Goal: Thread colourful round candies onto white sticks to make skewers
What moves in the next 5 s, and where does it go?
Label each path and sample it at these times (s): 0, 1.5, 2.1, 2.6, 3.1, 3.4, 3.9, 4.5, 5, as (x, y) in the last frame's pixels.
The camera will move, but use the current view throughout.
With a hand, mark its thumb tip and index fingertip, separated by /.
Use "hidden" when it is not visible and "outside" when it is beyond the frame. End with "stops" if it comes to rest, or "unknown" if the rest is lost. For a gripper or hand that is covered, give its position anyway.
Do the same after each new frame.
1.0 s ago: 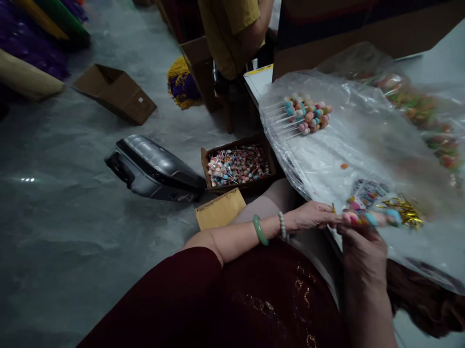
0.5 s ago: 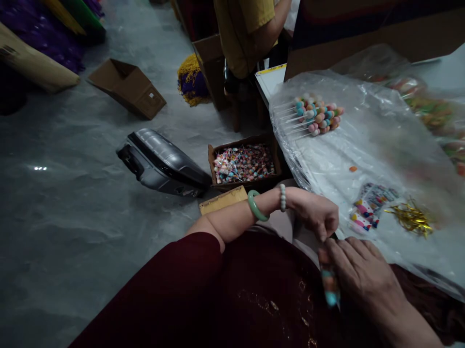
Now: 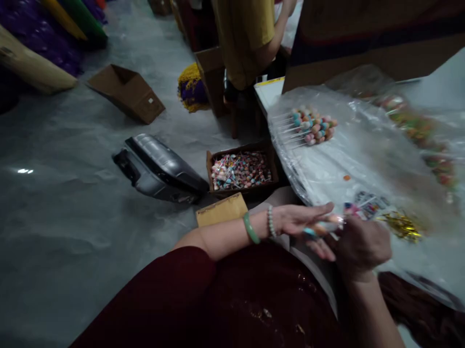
colourful candy skewer: hidden hidden hidden hidden hidden (324, 152) (316, 198) (307, 201) (347, 186)
clear printed candy wrapper: hidden (370, 213) (306, 184) (261, 162) (272, 170) (272, 161) (312, 176) (303, 189) (304, 174)
left hand: (340, 208)/(335, 232) (365, 217)/(357, 218) (317, 178)/(314, 183) (270, 164)/(267, 167) (279, 171)/(278, 176) (281, 163)/(280, 164) (324, 173)/(316, 174) (312, 179)/(307, 183) (319, 180)/(315, 180)
right hand: (332, 220)/(333, 223) (359, 230)/(349, 227) (313, 182)/(315, 194) (298, 130)/(297, 135) unknown

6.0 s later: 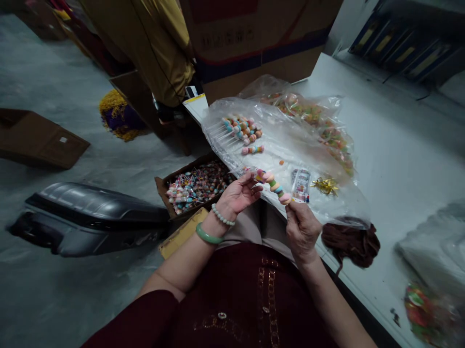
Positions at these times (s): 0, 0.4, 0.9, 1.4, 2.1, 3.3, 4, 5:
colourful candy skewer: (277, 189) (279, 190) (280, 189) (276, 193) (265, 195) (262, 191) (266, 191) (266, 194)
clear printed candy wrapper: (254, 175) (253, 176) (252, 177) (254, 176) (249, 170) (253, 172) (260, 180) (262, 186)
left hand: (251, 172)/(257, 174) (250, 175)/(257, 174) (248, 174)/(252, 176) (252, 175)/(255, 178) (260, 177)/(265, 182) (258, 170)/(262, 172) (268, 181)/(268, 184) (271, 184)/(271, 186)
right hand: (289, 209)/(284, 206) (292, 210)/(286, 205) (293, 210)/(288, 204) (291, 214)/(285, 209) (271, 211)/(272, 211) (268, 204)/(267, 205) (269, 205)/(270, 205) (268, 204)/(266, 205)

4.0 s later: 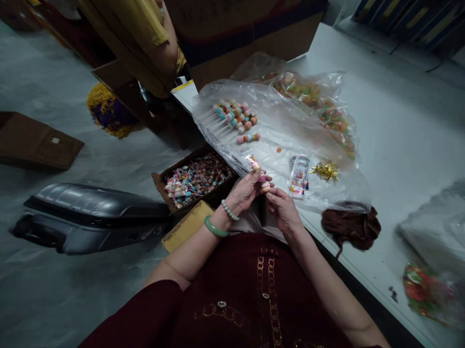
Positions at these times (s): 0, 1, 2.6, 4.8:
colourful candy skewer: (262, 181) (263, 184) (252, 182) (247, 184)
clear printed candy wrapper: (256, 169) (258, 175) (246, 175) (240, 178)
left hand: (263, 169)/(264, 173) (267, 173)/(267, 174) (243, 158)/(247, 164) (244, 168)/(245, 172)

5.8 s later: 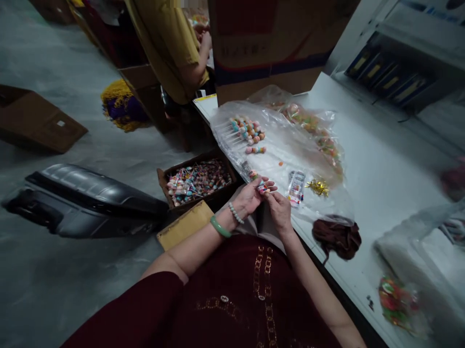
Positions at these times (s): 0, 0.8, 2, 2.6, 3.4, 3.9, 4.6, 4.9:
colourful candy skewer: (262, 188) (268, 186) (271, 187) (269, 186) (269, 180) (261, 181) (269, 182) (265, 181)
clear printed candy wrapper: (256, 181) (265, 181) (268, 178) (267, 181) (269, 178) (260, 176) (268, 180) (264, 179)
left hand: (263, 176)/(268, 181) (278, 183)/(281, 190) (277, 183)/(272, 185) (268, 193)/(270, 194) (273, 197)/(271, 200) (272, 179)/(267, 179) (281, 195)/(273, 198) (274, 185)/(270, 193)
right hand: (266, 193)/(267, 202) (275, 192)/(271, 199) (278, 195)/(274, 199) (275, 198)/(273, 201) (276, 194)/(276, 201) (269, 201)/(269, 204) (278, 200)/(274, 196) (269, 202)/(264, 202)

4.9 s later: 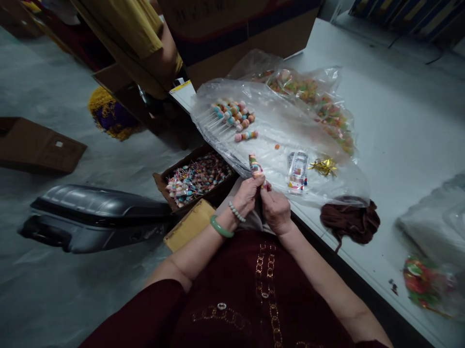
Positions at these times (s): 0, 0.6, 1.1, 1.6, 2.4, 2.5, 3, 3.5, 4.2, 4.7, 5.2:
colourful candy skewer: (257, 171) (263, 172) (255, 179) (269, 169) (273, 171) (272, 171) (281, 171) (284, 176) (290, 178) (290, 179) (281, 175)
clear printed candy wrapper: (256, 169) (262, 170) (254, 178) (269, 168) (273, 171) (272, 171) (281, 171) (284, 176) (290, 177) (290, 178) (281, 175)
gold twist tie: hidden hidden hidden hidden hidden hidden (336, 174) (331, 181) (282, 189) (280, 190) (274, 189)
left hand: (267, 175)/(265, 184) (272, 181)/(275, 185) (269, 183)/(268, 186) (277, 187)/(275, 193) (266, 178)/(262, 189) (266, 178)/(261, 188) (275, 180)/(270, 188) (277, 184)/(273, 193) (282, 185)/(276, 194) (285, 186)/(280, 193) (277, 184)/(272, 193)
right hand: (265, 195)/(260, 194) (266, 190)/(270, 197) (266, 191)/(263, 193) (279, 192)/(279, 186) (322, 167)/(317, 165) (322, 168)/(318, 166) (341, 176)/(335, 173) (334, 182)/(333, 183) (284, 188)/(284, 190) (282, 191)/(279, 196) (280, 194)/(277, 200)

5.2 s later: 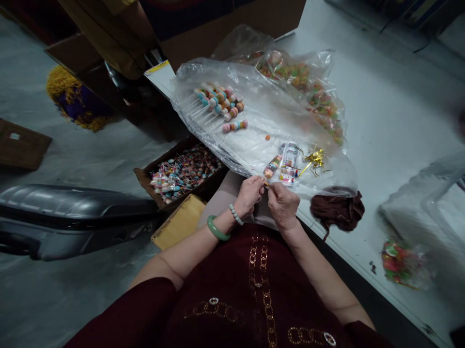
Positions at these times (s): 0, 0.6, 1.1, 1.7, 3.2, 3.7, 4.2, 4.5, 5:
colourful candy skewer: (272, 167) (278, 171) (288, 199) (268, 163) hidden hidden hidden hidden hidden
clear printed candy wrapper: (272, 167) (279, 170) (290, 199) (268, 162) hidden hidden hidden hidden hidden
gold twist tie: (265, 182) (268, 182) (270, 200) hidden hidden hidden hidden hidden hidden
short pastel candy skewer: (234, 127) (234, 127) (234, 127) (234, 127) (233, 125) (247, 129) (240, 126) (241, 125) (242, 138)
small white candy: hidden hidden hidden hidden hidden hidden hidden (224, 136) (211, 138)
large clear plastic sheet: (267, 130) (267, 130) (267, 130) (267, 130) (267, 130) (278, 122) (269, 123) (268, 129) (268, 129)
left hand: (268, 177)/(262, 186) (271, 179)/(262, 189) (275, 200)/(267, 206) (270, 177)/(271, 179) (218, 131)/(222, 134) (238, 142)/(242, 139) (228, 123)/(233, 129) (224, 131)/(226, 132) (211, 135)/(213, 136)
right hand: (271, 187)/(268, 194) (269, 186)/(270, 189) (268, 203)/(265, 195) (268, 174)/(269, 184) (248, 176)/(244, 179) (252, 92)/(254, 97) (237, 104)/(237, 106) (235, 133)/(236, 135) (251, 149)/(250, 151)

